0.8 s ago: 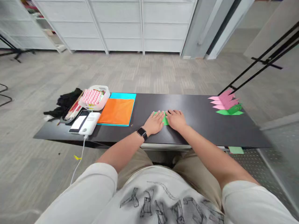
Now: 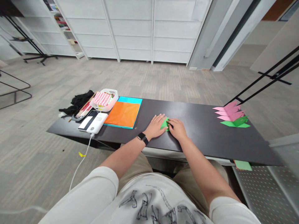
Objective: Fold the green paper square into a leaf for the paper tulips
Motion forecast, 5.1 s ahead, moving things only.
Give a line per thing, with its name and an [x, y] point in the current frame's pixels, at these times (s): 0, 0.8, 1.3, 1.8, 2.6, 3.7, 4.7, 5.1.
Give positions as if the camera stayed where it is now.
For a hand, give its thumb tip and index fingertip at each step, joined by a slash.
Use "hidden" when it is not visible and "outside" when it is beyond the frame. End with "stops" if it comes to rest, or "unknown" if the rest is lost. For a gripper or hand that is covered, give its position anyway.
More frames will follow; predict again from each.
green folded paper: [164, 123] [162, 118] [151, 112] [153, 117] [160, 118] [163, 122] [165, 122] [166, 123]
left hand: [167, 127]/[167, 117] [160, 121]/[157, 111] [149, 113]/[143, 106] [164, 127]/[163, 116] [162, 127]/[161, 127] [163, 128]/[165, 126] [165, 129]/[168, 125] [165, 129]/[168, 126]
right hand: [169, 124]/[166, 122] [170, 124]/[167, 120] [168, 125]/[166, 118] [167, 125]/[163, 123] [175, 123]/[172, 123] [173, 122]/[171, 120] [172, 128]/[169, 127] [169, 134]/[166, 130]

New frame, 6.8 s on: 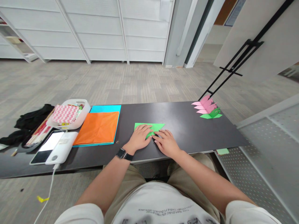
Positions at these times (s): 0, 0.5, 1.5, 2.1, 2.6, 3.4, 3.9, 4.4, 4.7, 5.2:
green folded paper: [150, 128] [150, 129] [149, 129] [146, 131] [143, 129] [150, 116] [152, 125] [149, 130] [149, 130] [147, 128]
left hand: [150, 136]/[153, 132] [150, 137]/[153, 132] [150, 138]/[153, 132] [138, 141]/[141, 135] [147, 139]/[147, 135] [144, 122]/[145, 122] [144, 125]/[139, 119] [142, 134]/[146, 131] [144, 135]/[147, 131] [148, 138]/[148, 136]
right hand: [155, 141]/[150, 137] [167, 130]/[163, 127] [156, 133]/[153, 129] [156, 133]/[153, 130] [157, 134]/[152, 132] [169, 124]/[168, 118] [162, 127]/[165, 118] [162, 131]/[157, 128] [160, 133]/[155, 132] [157, 132]/[155, 132]

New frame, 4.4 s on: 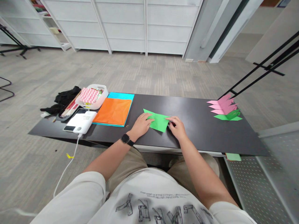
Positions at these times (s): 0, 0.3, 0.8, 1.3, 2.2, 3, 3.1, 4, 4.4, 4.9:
left hand: [150, 123]/[154, 122] [152, 124]/[155, 122] [155, 128]/[155, 126] stops
right hand: [170, 123]/[165, 120] [168, 125]/[162, 124] [164, 124]/[163, 124] [164, 119]/[163, 117] [159, 129]/[156, 126] [159, 131]/[155, 127] [160, 131]/[155, 127] [173, 123]/[172, 118] [157, 132]/[154, 127] [159, 131]/[156, 127]

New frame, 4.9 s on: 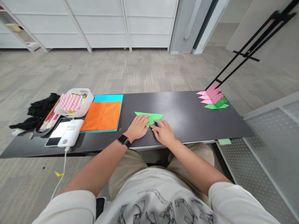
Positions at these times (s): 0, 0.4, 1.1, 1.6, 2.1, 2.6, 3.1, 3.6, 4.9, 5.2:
green folded paper: [151, 118] [151, 118] [151, 118] [151, 119] [150, 118] [148, 119] [151, 118] [149, 108] [149, 105] [151, 106]
left hand: [148, 126]/[150, 122] [148, 126]/[151, 122] [148, 126]/[151, 122] [146, 126]/[150, 121] [148, 126]/[149, 121] [148, 126]/[148, 121] [148, 126]/[145, 120] [145, 116]/[142, 111] [144, 103]/[143, 106] [145, 104]/[144, 107]
right hand: [153, 129]/[150, 126] [163, 123]/[159, 120] [161, 126]/[158, 119] [161, 126]/[158, 120] [161, 125]/[158, 119] [154, 115]/[153, 112] [153, 115]/[153, 113] [154, 108]/[155, 107] [154, 107]/[153, 108] [152, 108]/[152, 107]

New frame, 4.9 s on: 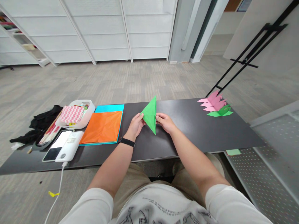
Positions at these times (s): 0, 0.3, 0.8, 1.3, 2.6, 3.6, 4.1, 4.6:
green folded paper: [150, 115] [152, 116] [158, 117] [153, 124] [151, 124] [155, 130] stops
left hand: [144, 113]/[145, 116] [146, 115]/[145, 117] [151, 118]/[148, 111] [147, 115]/[153, 113] [149, 117]/[148, 114] [150, 123]/[152, 120] [146, 125]/[151, 122] [140, 133]/[144, 130]
right hand: [155, 117]/[154, 118] [153, 118]/[153, 117] [155, 118]/[156, 120] [155, 120]/[149, 115] [155, 118]/[155, 115] [155, 123]/[152, 120] stops

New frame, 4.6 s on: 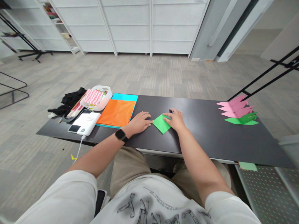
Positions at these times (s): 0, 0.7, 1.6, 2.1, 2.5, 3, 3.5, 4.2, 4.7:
left hand: [149, 124]/[153, 123] [163, 121]/[166, 114] [162, 122]/[165, 117] [164, 124]/[165, 118] [166, 128]/[166, 116] [167, 130]/[166, 114] [155, 135]/[158, 122] [165, 121]/[168, 114] [159, 117]/[166, 115]
right hand: [164, 118]/[163, 115] [164, 119]/[164, 115] [169, 121]/[166, 118] [178, 126]/[176, 125] [166, 120]/[164, 115] [165, 121]/[164, 116] [165, 121]/[163, 116] [176, 117]/[169, 113] [173, 120]/[170, 117]

